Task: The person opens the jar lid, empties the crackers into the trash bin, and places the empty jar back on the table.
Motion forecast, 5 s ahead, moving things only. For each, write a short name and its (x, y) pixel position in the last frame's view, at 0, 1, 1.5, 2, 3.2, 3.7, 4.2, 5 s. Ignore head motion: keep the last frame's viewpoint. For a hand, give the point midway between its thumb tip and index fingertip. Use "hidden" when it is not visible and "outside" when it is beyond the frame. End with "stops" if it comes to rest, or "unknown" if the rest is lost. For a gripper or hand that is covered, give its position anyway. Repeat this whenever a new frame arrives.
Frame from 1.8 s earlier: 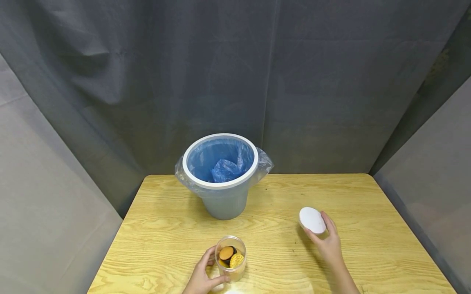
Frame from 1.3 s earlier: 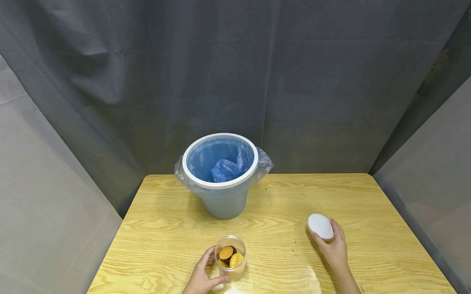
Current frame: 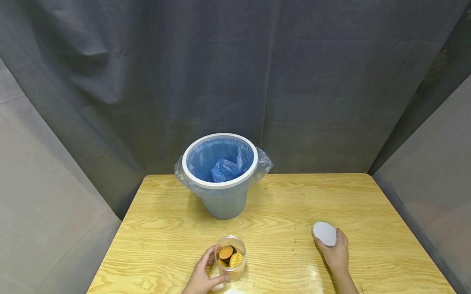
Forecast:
clear plastic jar: (231, 258) (231, 258) (231, 258) (230, 257) (231, 257) (230, 257) (230, 257) (218, 248)
pile of round crackers: (231, 257) (231, 257) (231, 257) (231, 257) (231, 257) (231, 257) (231, 257) (218, 249)
right hand: (332, 232) (333, 230) (321, 205) (297, 173) (261, 151) stops

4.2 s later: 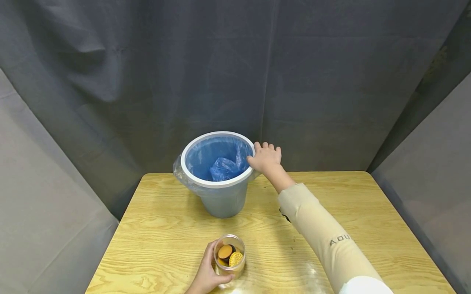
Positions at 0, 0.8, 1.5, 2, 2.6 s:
clear plastic jar: (230, 256) (217, 247) (183, 224) (167, 202) (162, 181)
pile of round crackers: (230, 256) (217, 248) (181, 226) (164, 207) (158, 188)
left hand: (236, 253) (225, 246) (189, 225) (174, 207) (170, 184)

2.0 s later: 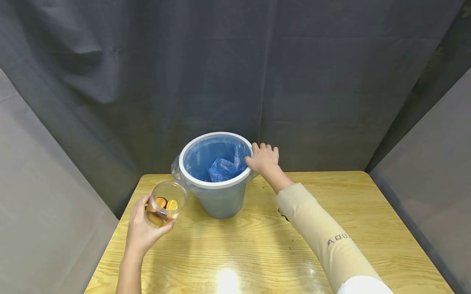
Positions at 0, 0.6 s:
clear plastic jar: (165, 203) (160, 182)
pile of round crackers: (163, 208) (156, 189)
left hand: (172, 208) (168, 185)

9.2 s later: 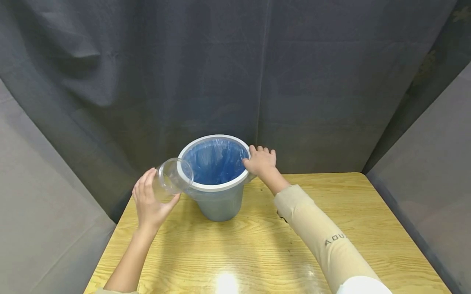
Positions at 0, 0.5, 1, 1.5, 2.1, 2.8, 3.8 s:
clear plastic jar: (173, 179) (179, 206) (205, 230) (227, 244) (240, 255) (245, 259) (245, 260)
left hand: (175, 181) (185, 207) (211, 228) (233, 244) (246, 254) (250, 257) (246, 258)

